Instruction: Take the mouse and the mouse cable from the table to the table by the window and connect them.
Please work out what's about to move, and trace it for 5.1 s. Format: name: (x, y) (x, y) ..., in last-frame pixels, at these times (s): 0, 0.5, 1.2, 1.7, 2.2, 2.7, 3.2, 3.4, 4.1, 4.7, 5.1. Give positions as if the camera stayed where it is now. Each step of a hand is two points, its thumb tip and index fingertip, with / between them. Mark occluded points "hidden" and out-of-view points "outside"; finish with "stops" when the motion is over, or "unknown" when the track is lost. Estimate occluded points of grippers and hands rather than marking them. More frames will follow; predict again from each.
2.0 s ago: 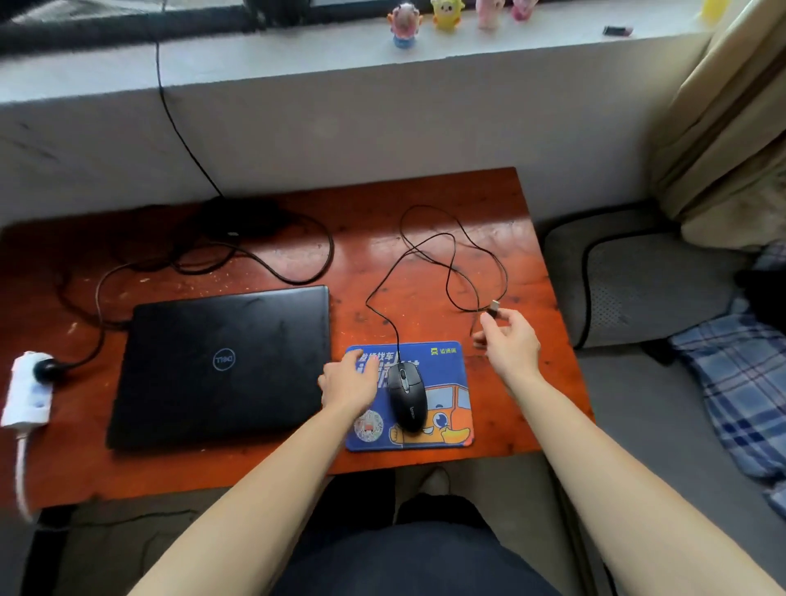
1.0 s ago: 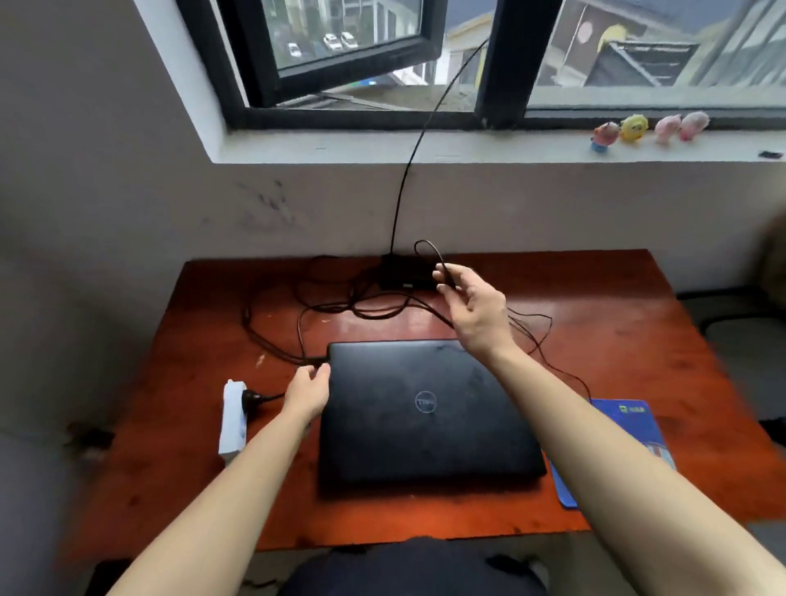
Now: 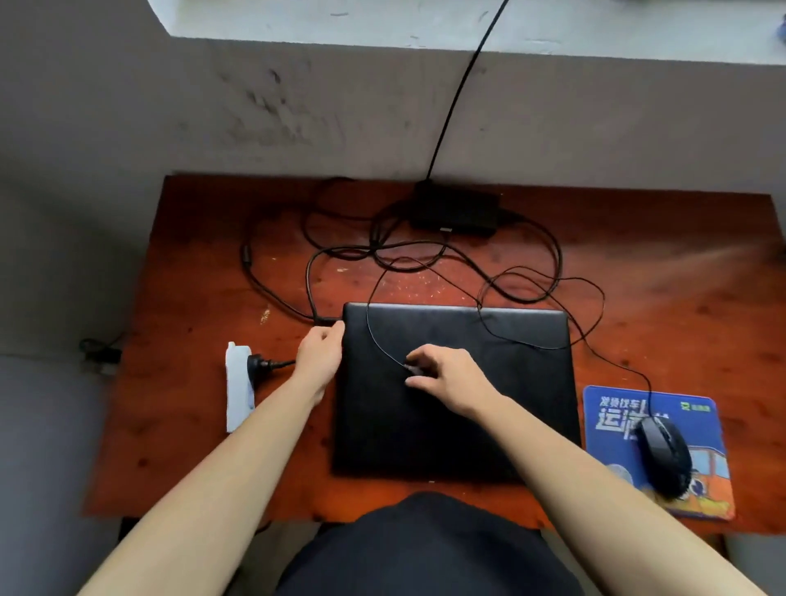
black mouse cable with USB plug: (413, 369) (396, 381) (357, 355) (326, 373) (324, 370) (318, 359) (327, 342) (330, 339) (332, 361) (333, 361) (330, 372)
left hand: (337, 322)/(343, 341) (361, 313)/(339, 345) (276, 329)/(289, 341) (279, 348)/(262, 333) (315, 388)/(308, 361) (317, 363)/(312, 350) (320, 346)/(320, 337) (323, 342)/(325, 335) (324, 363)/(326, 355) (321, 361)/(328, 350) (320, 372)/(322, 367)
right hand: (410, 384)/(409, 362) (415, 383)/(397, 372) (474, 312)/(485, 320) (427, 263)/(438, 266) (393, 330)/(404, 301) stops

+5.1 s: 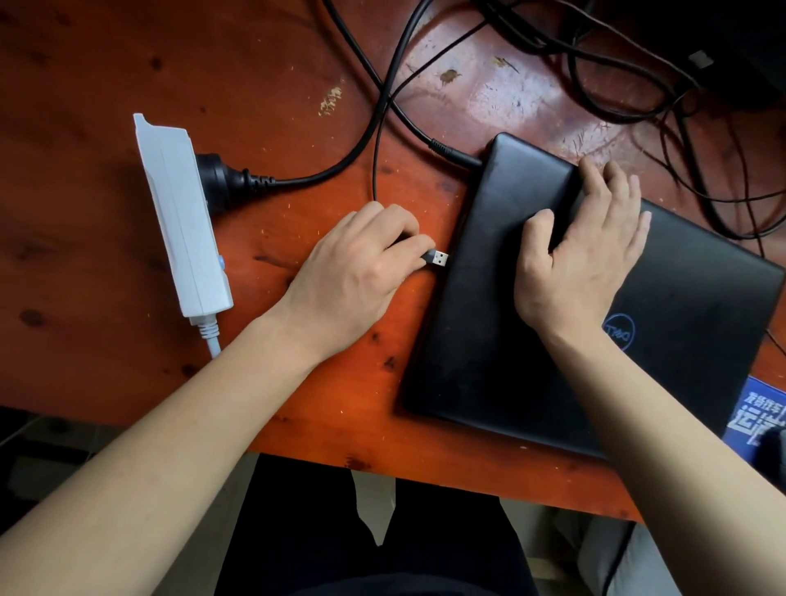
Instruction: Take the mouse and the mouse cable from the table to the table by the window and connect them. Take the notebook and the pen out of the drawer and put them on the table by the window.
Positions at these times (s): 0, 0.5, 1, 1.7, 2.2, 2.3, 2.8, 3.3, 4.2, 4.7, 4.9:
left hand: (414, 250)/(413, 242) (425, 255)/(425, 249) (414, 260)/(432, 239) (420, 225)/(387, 167) (431, 252)/(371, 132) (481, 173)/outside unknown
right hand: (548, 216)/(594, 164) (550, 215)/(596, 162) (549, 216)/(592, 164) (543, 213)/(590, 159) (654, 255)/(707, 168) outside unknown

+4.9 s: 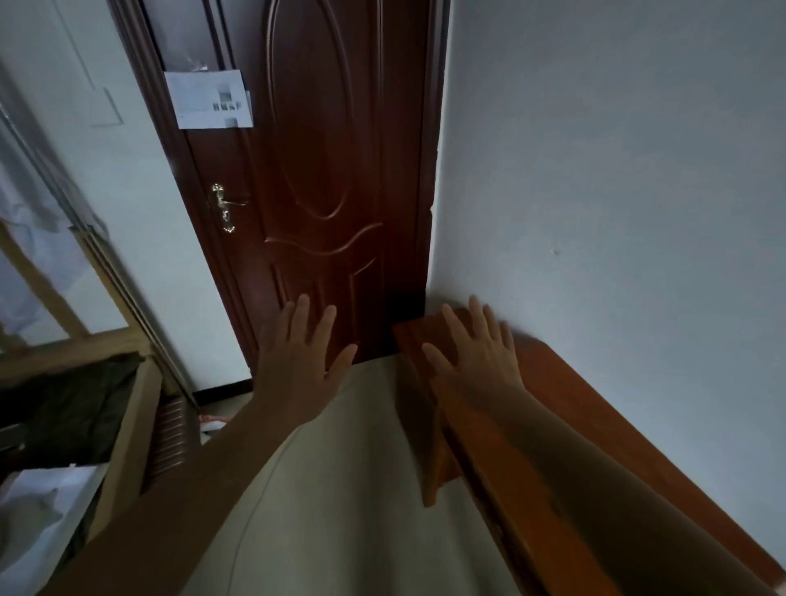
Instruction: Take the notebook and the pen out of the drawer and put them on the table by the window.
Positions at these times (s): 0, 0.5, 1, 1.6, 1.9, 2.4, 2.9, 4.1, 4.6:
wooden drawer: hidden hidden hidden (403, 353) (403, 353) (408, 369) (409, 375) (399, 380) (397, 383)
left hand: (350, 345)/(328, 311) (378, 257)/(368, 239) (414, 195)/(411, 182) (423, 259)/(430, 253) (406, 308)/(408, 299) (405, 328)/(398, 334) (405, 333)/(405, 337) (381, 353)/(376, 350) (375, 360)/(371, 361)
right hand: (428, 342)/(447, 303) (421, 263)/(440, 249) (445, 214)/(461, 206) (430, 298)/(450, 304) (408, 353)/(414, 365) (408, 392)/(429, 407) (418, 405)/(436, 419) (388, 414)/(403, 428) (397, 412)/(398, 416)

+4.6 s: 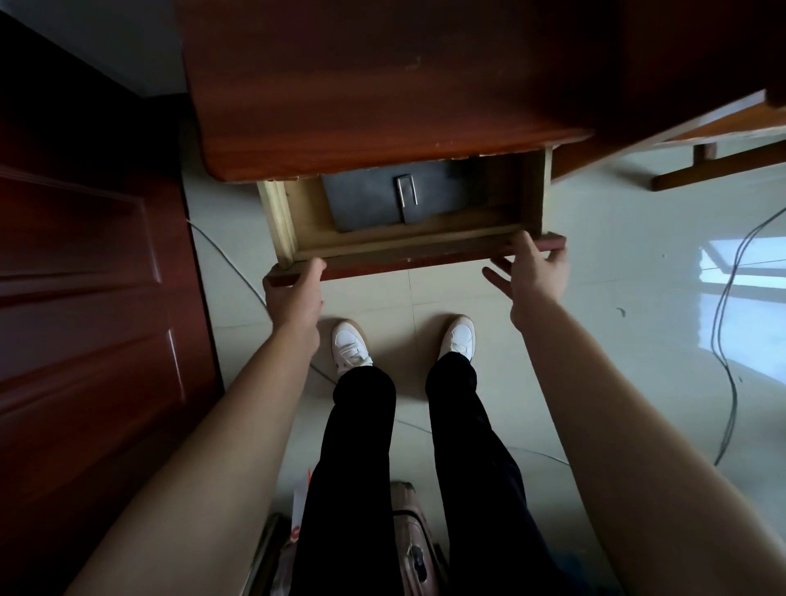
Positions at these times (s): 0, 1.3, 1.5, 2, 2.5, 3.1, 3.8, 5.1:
wooden drawer: (411, 217) (405, 226) (405, 226) (405, 226) (405, 226) (405, 226) (405, 226) (406, 184)
gray ring-bound notebook: (405, 192) (394, 200) (391, 213) (437, 260) (391, 66) (390, 76) stops
pen with black cap: hidden hidden hidden hidden (393, 228) (393, 228) (392, 239) (524, 187)
left hand: (322, 261)/(307, 269) (352, 207)/(317, 214) (302, 199)/(299, 218) (353, 266)/(345, 287) (330, 157)/(270, 112) (337, 203)/(282, 129) (332, 201)/(281, 129) (348, 198)/(244, 193)
right hand: (514, 240)/(526, 242) (449, 180)/(482, 194) (468, 192)/(478, 201) (516, 266)/(522, 276) (489, 114)/(518, 86) (464, 192)/(502, 166) (381, 244)/(394, 232) (513, 186)/(524, 175)

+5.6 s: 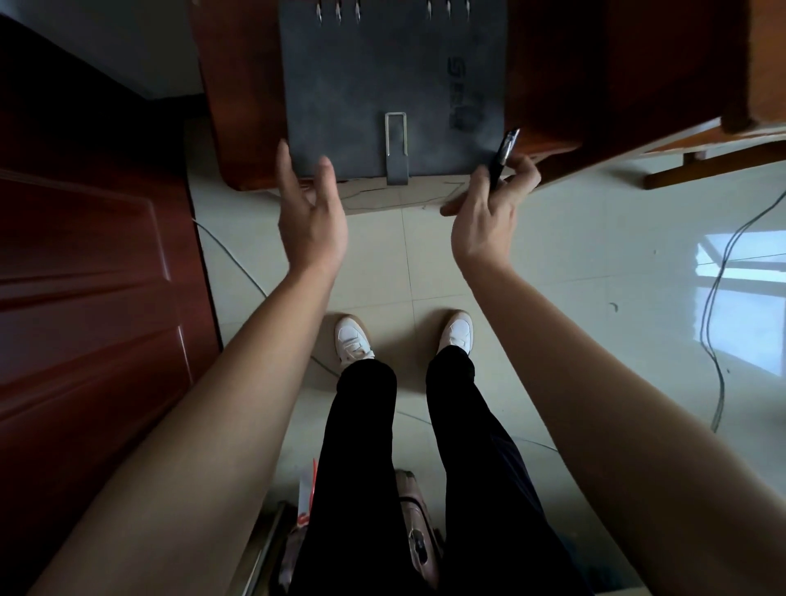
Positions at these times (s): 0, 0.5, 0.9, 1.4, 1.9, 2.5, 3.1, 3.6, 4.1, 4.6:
gray ring-bound notebook: (394, 84) (416, 111) (427, 161) hidden hidden hidden hidden hidden hidden outside
pen with black cap: (495, 172) (472, 203) (500, 231) hidden hidden hidden hidden hidden hidden outside
left hand: (323, 161)/(283, 141) (314, 173)/(323, 226) (312, 149)/(285, 156) unknown
right hand: (485, 174)/(499, 164) (448, 161)/(446, 178) (476, 198)/(468, 195) unknown

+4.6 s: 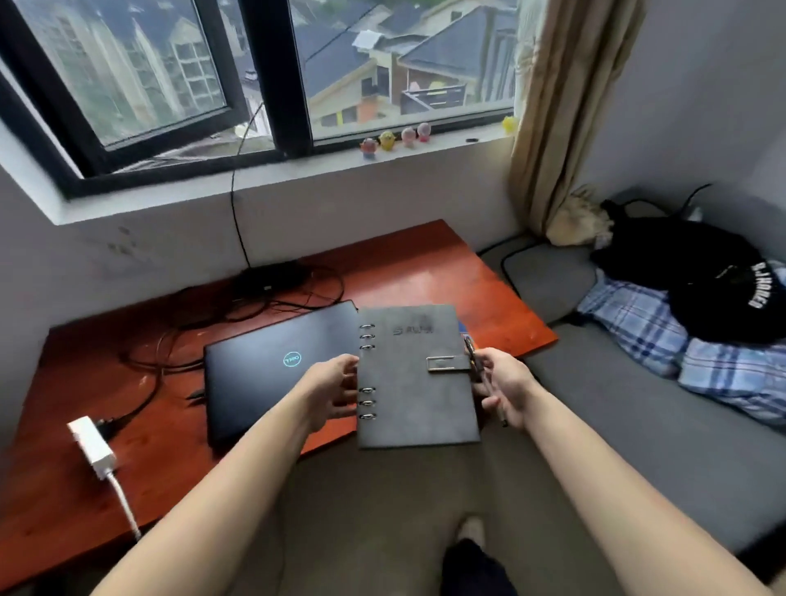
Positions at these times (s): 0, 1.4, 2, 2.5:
gray ring-bound notebook: (415, 375) (422, 270) stops
pen with black cap: (485, 379) (447, 256) (383, 279) (382, 294)
left hand: (362, 366)/(371, 373) (401, 262)/(399, 271) (356, 315)/(333, 307) (358, 322)/(334, 309)
right hand: (470, 357)/(455, 356) (442, 255)/(440, 260) (376, 273)/(376, 273) (394, 277)/(396, 269)

